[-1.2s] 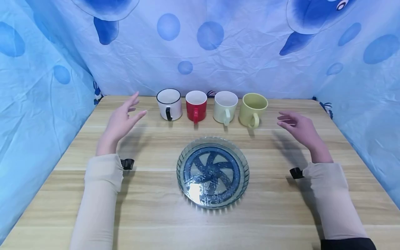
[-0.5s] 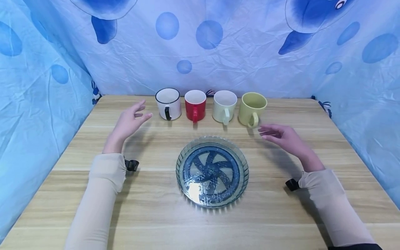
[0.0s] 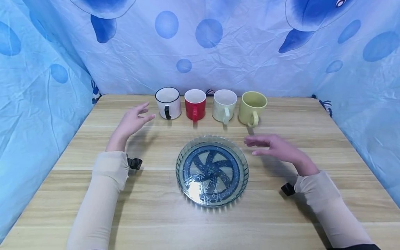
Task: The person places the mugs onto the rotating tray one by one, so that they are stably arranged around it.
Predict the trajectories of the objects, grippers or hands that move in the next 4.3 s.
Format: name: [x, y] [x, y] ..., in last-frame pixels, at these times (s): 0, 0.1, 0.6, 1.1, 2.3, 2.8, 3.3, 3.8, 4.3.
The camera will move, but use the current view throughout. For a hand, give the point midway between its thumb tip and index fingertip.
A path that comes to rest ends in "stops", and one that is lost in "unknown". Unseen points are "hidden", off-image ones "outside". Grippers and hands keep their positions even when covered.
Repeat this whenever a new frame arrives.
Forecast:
left hand: [148, 107] [148, 107] [154, 110] [161, 110] stops
right hand: [246, 147] [245, 149] [239, 156] stops

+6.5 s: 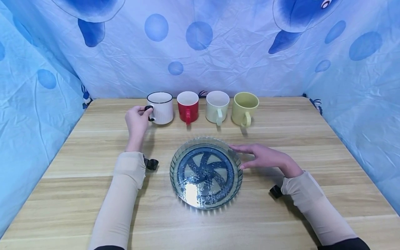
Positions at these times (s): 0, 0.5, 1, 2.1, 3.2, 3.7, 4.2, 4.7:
white mug with black rim and handle: [161, 108] [159, 108] [160, 102] [171, 101] [190, 121] [196, 127] [201, 132] [205, 137]
left hand: [145, 108] [143, 107] [141, 101] [148, 102] [165, 120] [171, 124] [176, 129] [178, 133]

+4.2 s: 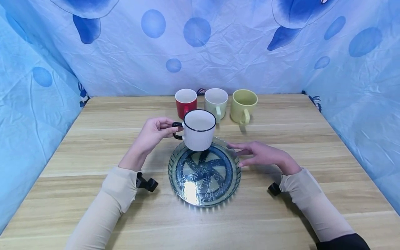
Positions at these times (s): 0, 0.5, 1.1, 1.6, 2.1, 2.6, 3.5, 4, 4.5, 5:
white mug with black rim and handle: [199, 130] [203, 135] [203, 136] [204, 137] [205, 139] [203, 142] stops
left hand: [174, 127] [177, 131] [177, 133] [177, 135] [177, 137] [177, 139] [173, 144] [173, 144] [173, 143] [177, 141]

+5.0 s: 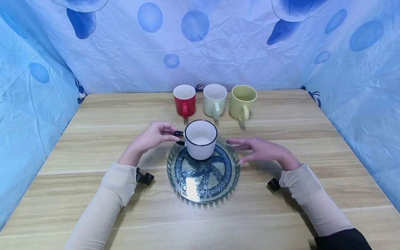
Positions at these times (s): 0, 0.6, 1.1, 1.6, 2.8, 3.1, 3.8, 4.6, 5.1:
left hand: [175, 138] [171, 142] [168, 147] [171, 137] [171, 111] [174, 111] [181, 111] [174, 112] [171, 111]

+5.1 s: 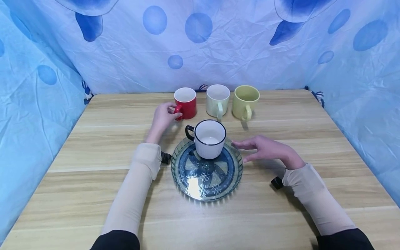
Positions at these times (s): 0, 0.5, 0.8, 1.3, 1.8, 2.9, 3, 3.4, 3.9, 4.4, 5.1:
red mug with white interior: [185, 103] [184, 103] [184, 103] [184, 104] [184, 104] [174, 101] [172, 100] [170, 102] [167, 106] [163, 110] [161, 118]
left hand: [175, 111] [173, 110] [174, 110] [172, 111] [170, 109] [157, 105] [155, 105] [151, 107] [148, 110] [142, 116] [138, 124]

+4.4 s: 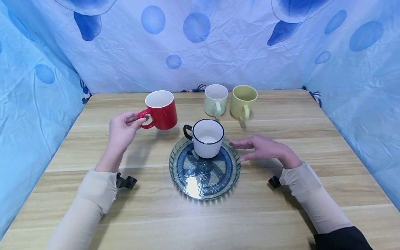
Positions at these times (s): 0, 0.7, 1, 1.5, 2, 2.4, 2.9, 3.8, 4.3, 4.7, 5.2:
red mug with white interior: [161, 110] [159, 118] [158, 120] [159, 126] [165, 131] [170, 135] [174, 138] [178, 140] [179, 139] [180, 140] [184, 141]
left hand: [141, 115] [136, 124] [135, 127] [134, 132] [141, 139] [147, 144] [152, 148] [156, 152] [160, 155] [163, 157] [166, 159]

